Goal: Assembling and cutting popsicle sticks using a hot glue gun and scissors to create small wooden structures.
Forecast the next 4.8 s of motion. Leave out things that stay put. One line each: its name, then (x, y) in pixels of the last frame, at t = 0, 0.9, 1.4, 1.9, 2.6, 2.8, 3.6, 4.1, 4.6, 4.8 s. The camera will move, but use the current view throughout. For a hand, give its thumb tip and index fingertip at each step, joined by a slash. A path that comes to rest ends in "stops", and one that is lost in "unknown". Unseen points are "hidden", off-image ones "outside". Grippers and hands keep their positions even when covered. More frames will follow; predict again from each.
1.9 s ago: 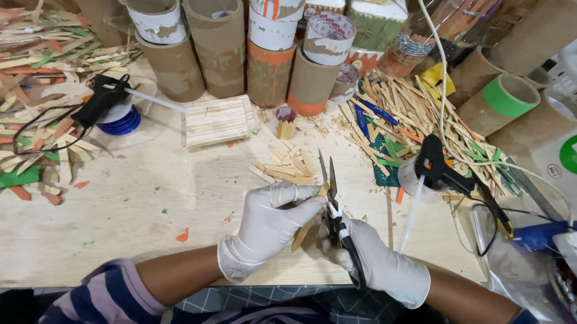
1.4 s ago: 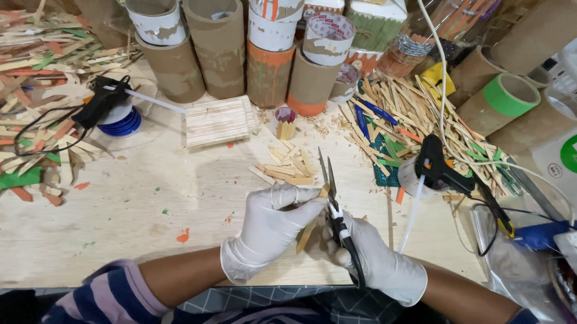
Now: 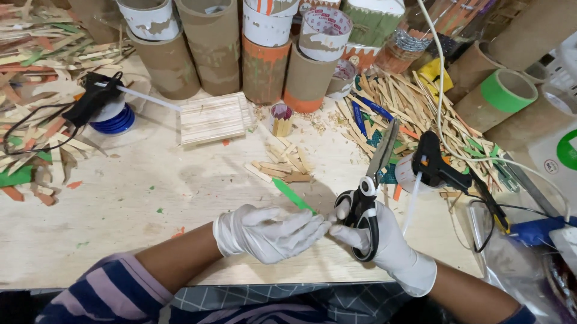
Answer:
black and white scissors: (368, 191) (362, 183) (366, 196) (328, 218) stops
green popsicle stick: (295, 197) (314, 188) (306, 189) (300, 167) (310, 175) stops
left hand: (304, 228)/(322, 222) (297, 187)/(298, 179) (318, 204)/(321, 197) (305, 192)/(294, 169) (313, 197)/(306, 193) (315, 199)/(307, 194) (315, 197)/(307, 195) (314, 200)/(305, 187) stops
right hand: (331, 227)/(340, 216) (339, 207)/(346, 193) (333, 219)/(340, 211) (325, 247)/(318, 238) (328, 250)/(315, 250) (331, 251)/(316, 254) (323, 251)/(319, 249) (338, 251)/(316, 246) (335, 248)/(318, 251) (332, 245)/(320, 253)

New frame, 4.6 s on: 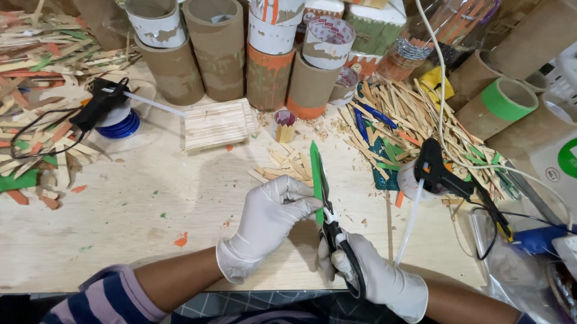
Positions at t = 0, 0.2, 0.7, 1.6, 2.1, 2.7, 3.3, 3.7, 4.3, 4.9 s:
black and white scissors: (332, 225) (331, 223) (372, 184) (331, 217) stops
green popsicle stick: (317, 181) (317, 181) (334, 183) (319, 176) (319, 175) (319, 181) (318, 181) (318, 183) stops
left hand: (320, 206)/(311, 197) (319, 206)/(314, 195) (308, 195)/(312, 184) (312, 195)/(303, 166) (309, 189)/(307, 173) (312, 190)/(315, 192) (313, 190)/(316, 194) (313, 191)/(317, 196) (315, 195)/(319, 202) (314, 195)/(317, 197)
right hand: (340, 253)/(322, 257) (336, 251)/(324, 259) (354, 213)/(342, 214) (329, 244)/(325, 249) (328, 243)/(325, 248) (333, 242)/(323, 230) (333, 243)/(325, 245) (331, 237)/(333, 236) (325, 246)/(326, 239) (334, 230)/(336, 243)

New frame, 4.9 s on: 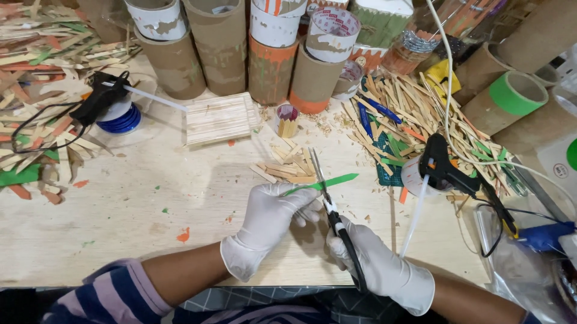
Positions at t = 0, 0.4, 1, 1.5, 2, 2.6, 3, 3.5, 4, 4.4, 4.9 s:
black and white scissors: (333, 214) (335, 210) (355, 161) (361, 159) stops
green popsicle stick: (322, 184) (303, 186) (266, 122) (269, 140) (331, 200) (316, 213) (324, 220) stops
short green popsicle stick piece: hidden (253, 113) (253, 113) (253, 113) (253, 113) (261, 117) (267, 110) (278, 98) (367, 109) (383, 115) (354, 128)
black hot glue gun: (443, 166) (443, 166) (443, 166) (443, 166) (443, 166) (443, 166) (443, 166) (443, 166) (439, 161) (442, 157) (453, 126)
left hand: (316, 192)/(319, 194) (314, 188)/(318, 190) (263, 134)/(265, 116) (269, 143)/(275, 128) (313, 205)/(328, 197) (249, 120)/(251, 115) (240, 109)/(253, 106) (273, 99)/(278, 89) (346, 120)/(356, 101) (360, 129)/(361, 117) (339, 143)/(338, 128)
right hand: (336, 226)/(338, 240) (330, 234)/(341, 236) (357, 181)/(379, 178) (339, 201)/(349, 188) (342, 197)/(344, 204) (334, 215)/(341, 215) (339, 217)/(351, 222) (393, 186)/(425, 190) (448, 186)/(455, 156) (453, 174)/(452, 158) (453, 147)/(436, 142)

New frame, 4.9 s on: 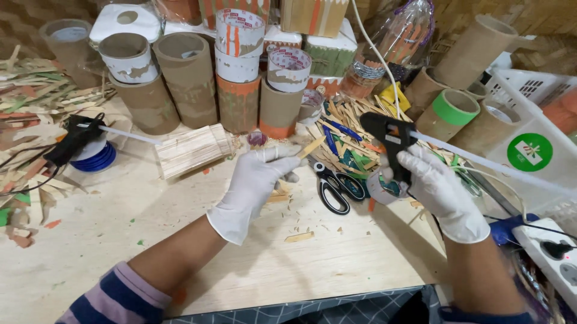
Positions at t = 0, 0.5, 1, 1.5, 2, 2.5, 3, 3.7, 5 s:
short green popsicle stick piece: (311, 147) (302, 165) (305, 171) (305, 172) (306, 172) (305, 175) (305, 176) (290, 155) (328, 206)
black hot glue gun: (393, 138) (344, 169) (346, 179) (348, 179) (346, 179) (346, 181) (345, 186) (409, 148) (396, 175)
left hand: (300, 161)/(299, 148) (298, 181)/(294, 179) (300, 187)/(297, 184) (300, 189)/(297, 186) (300, 190)/(298, 187) (302, 190)/(299, 184) (302, 192)/(299, 185) (283, 171)/(282, 166) (327, 227)/(330, 221)
right hand: (398, 156)/(385, 153) (346, 188)/(348, 210) (351, 200)/(355, 212) (353, 198)/(358, 217) (352, 198)/(360, 221) (346, 197)/(360, 208) (354, 204)/(360, 200) (413, 170)/(424, 151) (330, 226)/(323, 214)

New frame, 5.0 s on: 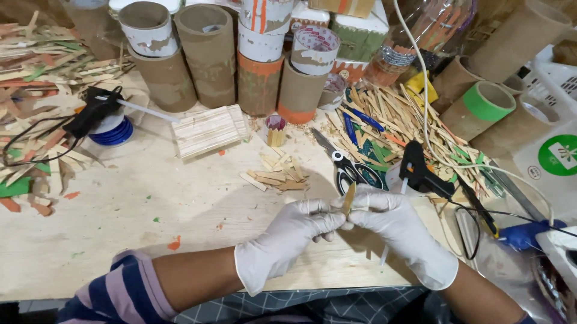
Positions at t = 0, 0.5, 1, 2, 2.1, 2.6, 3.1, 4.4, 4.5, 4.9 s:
short green popsicle stick piece: (348, 199) (380, 177) (370, 175) (346, 195) (347, 197) (346, 197) (346, 201) (341, 195) stops
small tube covered with sticks: (275, 131) (275, 131) (287, 136) (346, 190) (347, 191) (345, 192) (349, 195) (346, 196) stops
left hand: (345, 220)/(348, 213) (299, 155)/(299, 136) (287, 145)/(288, 111) (342, 213)/(341, 159) (342, 215)/(341, 158) (343, 206)/(337, 163) (346, 206)/(340, 163) (349, 196)/(336, 149) stops
right hand: (348, 218)/(341, 206) (366, 193)/(369, 188) (362, 191)/(362, 185) (362, 207)/(360, 198) (362, 208)/(360, 199) (363, 204)/(360, 200) (360, 208)/(360, 205) (350, 208)/(351, 197) (350, 210)/(350, 197) (347, 210)/(344, 202)

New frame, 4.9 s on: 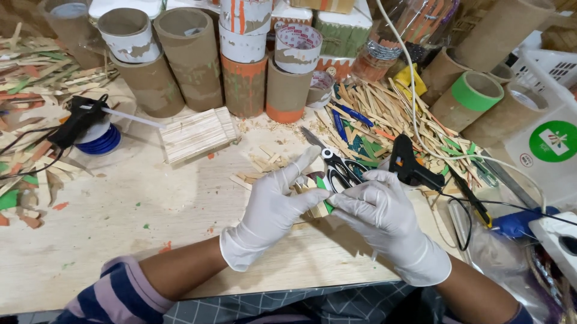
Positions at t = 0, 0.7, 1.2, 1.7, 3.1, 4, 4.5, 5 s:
green popsicle stick: (308, 224) (308, 224) (308, 224) (308, 224) (304, 222) (314, 202) (317, 200) (314, 220)
short green popsicle stick piece: (325, 195) (336, 196) (326, 201) (327, 190) hidden (272, 143) (282, 140) (305, 157)
small tube covered with sticks: (319, 196) (328, 192) (318, 197) (321, 184) (254, 126) (267, 140) (275, 144) (296, 162)
left hand: (334, 193)/(316, 146) (335, 214)/(324, 145) (324, 217)/(317, 152) (327, 204)/(323, 140) (245, 128)/(266, 118) (267, 155)/(281, 119) (269, 156)/(265, 145) (290, 175)/(285, 161)
right hand: (335, 208)/(330, 200) (342, 204)/(343, 191) (334, 210)/(333, 208) (349, 197)/(349, 189) (321, 223)/(329, 223) (325, 206)/(333, 208) (327, 200)/(332, 204) (318, 221)/(317, 218)

